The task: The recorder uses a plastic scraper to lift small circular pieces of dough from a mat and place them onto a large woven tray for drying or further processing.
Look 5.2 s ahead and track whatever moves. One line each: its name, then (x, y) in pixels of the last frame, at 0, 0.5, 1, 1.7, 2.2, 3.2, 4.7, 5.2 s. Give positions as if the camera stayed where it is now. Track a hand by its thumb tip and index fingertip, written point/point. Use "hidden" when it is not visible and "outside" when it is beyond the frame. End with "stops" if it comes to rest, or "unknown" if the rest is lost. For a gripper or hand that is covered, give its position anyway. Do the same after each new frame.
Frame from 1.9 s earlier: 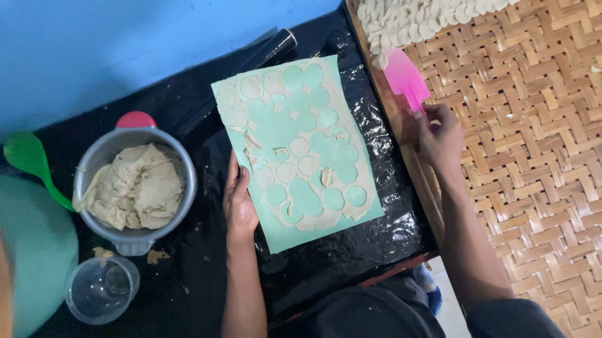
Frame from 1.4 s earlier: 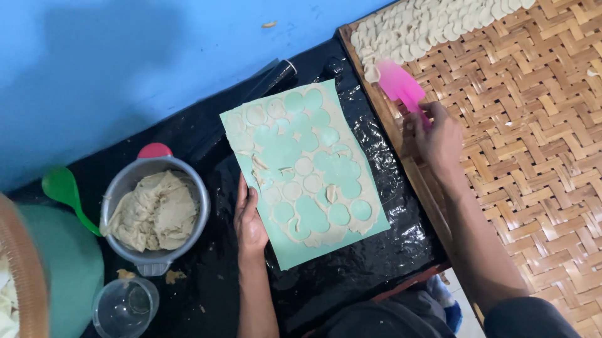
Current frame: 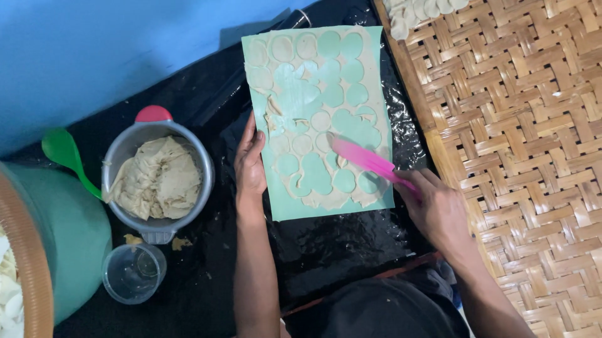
pink plastic scraper: (369, 162) (374, 147) (370, 149) (373, 142) (362, 146) (428, 57) (376, 127) (371, 125)
green plastic mat with dough cutouts: (319, 123) (319, 117) (319, 118) (319, 118) (319, 119) (328, 128) (331, 124) (330, 123)
small dough circle: (325, 142) (325, 142) (325, 142) (325, 142) (330, 136) (397, 35) stops
right hand: (396, 188)/(398, 175) (399, 175)/(401, 164) (394, 176)/(398, 166) (394, 169)/(401, 158) (386, 167)/(390, 158) (438, 88)/(441, 87) (396, 156)/(401, 143) (391, 154)/(395, 142)

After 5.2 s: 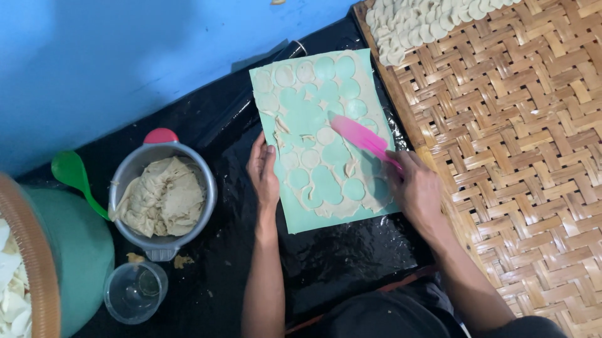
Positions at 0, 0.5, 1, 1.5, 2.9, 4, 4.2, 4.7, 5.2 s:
pink plastic scraper: (365, 141) (377, 144) (363, 144) (366, 142) (402, 92) (355, 163) (353, 162) (352, 160) (343, 165)
small dough circle: (325, 135) (325, 135) (327, 136) (332, 127) (404, 47) hidden hidden hidden hidden
right hand: (386, 168)/(389, 156) (401, 170)/(405, 159) (382, 165)/(387, 157) (390, 168)/(388, 166) (419, 125)/(425, 115) (381, 190)/(384, 181) (379, 187)/(381, 175) (375, 187)/(380, 177) (370, 187)/(372, 180)

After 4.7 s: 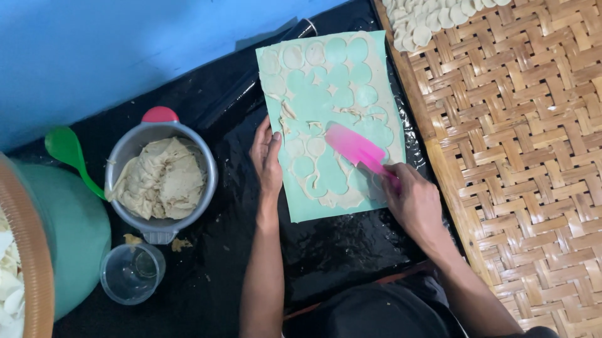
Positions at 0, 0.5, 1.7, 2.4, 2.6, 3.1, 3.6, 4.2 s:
pink plastic scraper: (360, 152) (350, 157) (459, 62) (370, 135) (350, 154) (349, 149) (343, 153) (333, 154)
small dough circle: (316, 146) (315, 147) (432, 36) stops
right hand: (382, 181)/(388, 170) (376, 180)/(378, 173) (464, 91)/(470, 93) (403, 154)/(408, 147) (376, 178)/(381, 168) (373, 178)/(375, 167) (366, 180)/(371, 169) (357, 178)/(362, 169)

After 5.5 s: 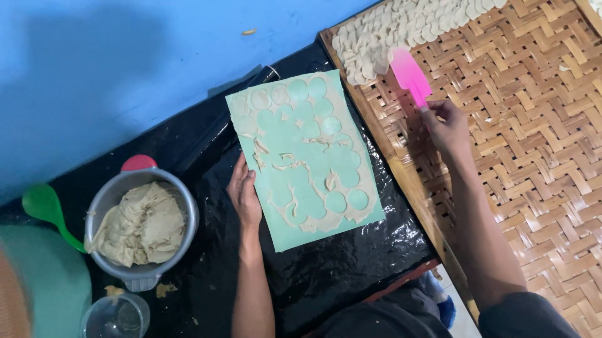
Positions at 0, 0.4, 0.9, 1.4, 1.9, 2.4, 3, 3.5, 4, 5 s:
pink plastic scraper: (412, 78) (421, 82) (368, 114) (322, 123) (326, 119) (333, 111) (335, 114) (332, 114) (362, 119) (330, 116)
right hand: (423, 109)/(426, 107) (430, 111)/(438, 108) (390, 142)/(396, 132) (346, 150)/(348, 139) (350, 147)/(353, 138) (349, 142)/(353, 134) (353, 143)/(359, 138) (349, 144)/(354, 137) (380, 149)/(389, 145) (354, 146)/(357, 139)

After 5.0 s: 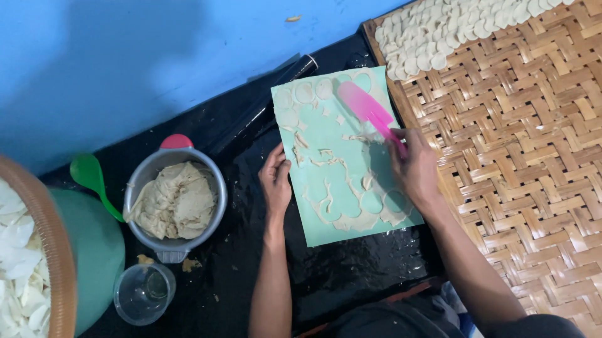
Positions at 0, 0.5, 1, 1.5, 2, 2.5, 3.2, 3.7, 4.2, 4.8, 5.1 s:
pink plastic scraper: (369, 111) (358, 100) (363, 106) (355, 107) (368, 108) (472, 76) (483, 77) (338, 123) (327, 138) (329, 133) (327, 126)
small dough circle: (324, 88) (324, 88) (324, 88) (326, 91) (339, 88) (453, 53) (445, 55) stops
right hand: (390, 144)/(395, 136) (380, 131)/(385, 125) (383, 135)/(391, 131) (372, 135)/(378, 131) (388, 141)/(387, 139) (479, 108)/(483, 110) (489, 111)/(500, 109) (363, 150)/(368, 140) (354, 164)/(358, 155) (354, 163)/(358, 153) (350, 157)/(353, 148)

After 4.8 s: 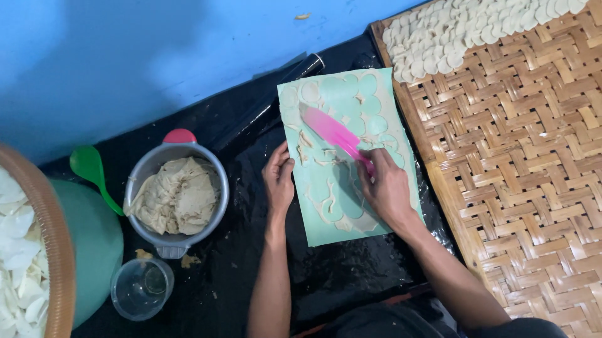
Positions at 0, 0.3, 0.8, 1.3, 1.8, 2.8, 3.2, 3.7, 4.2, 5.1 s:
pink plastic scraper: (335, 134) (333, 127) (331, 127) (330, 133) (329, 143) (337, 136) (321, 134) (354, 132) (351, 127) (332, 119)
right hand: (359, 165)/(363, 155) (355, 159)/(359, 149) (352, 158)/(358, 150) (353, 164)/(360, 156) (358, 171)/(360, 162) (367, 155)/(369, 146) (352, 155)/(348, 143) (380, 157)/(384, 148) (372, 153)/(378, 148) (353, 147)/(360, 142)

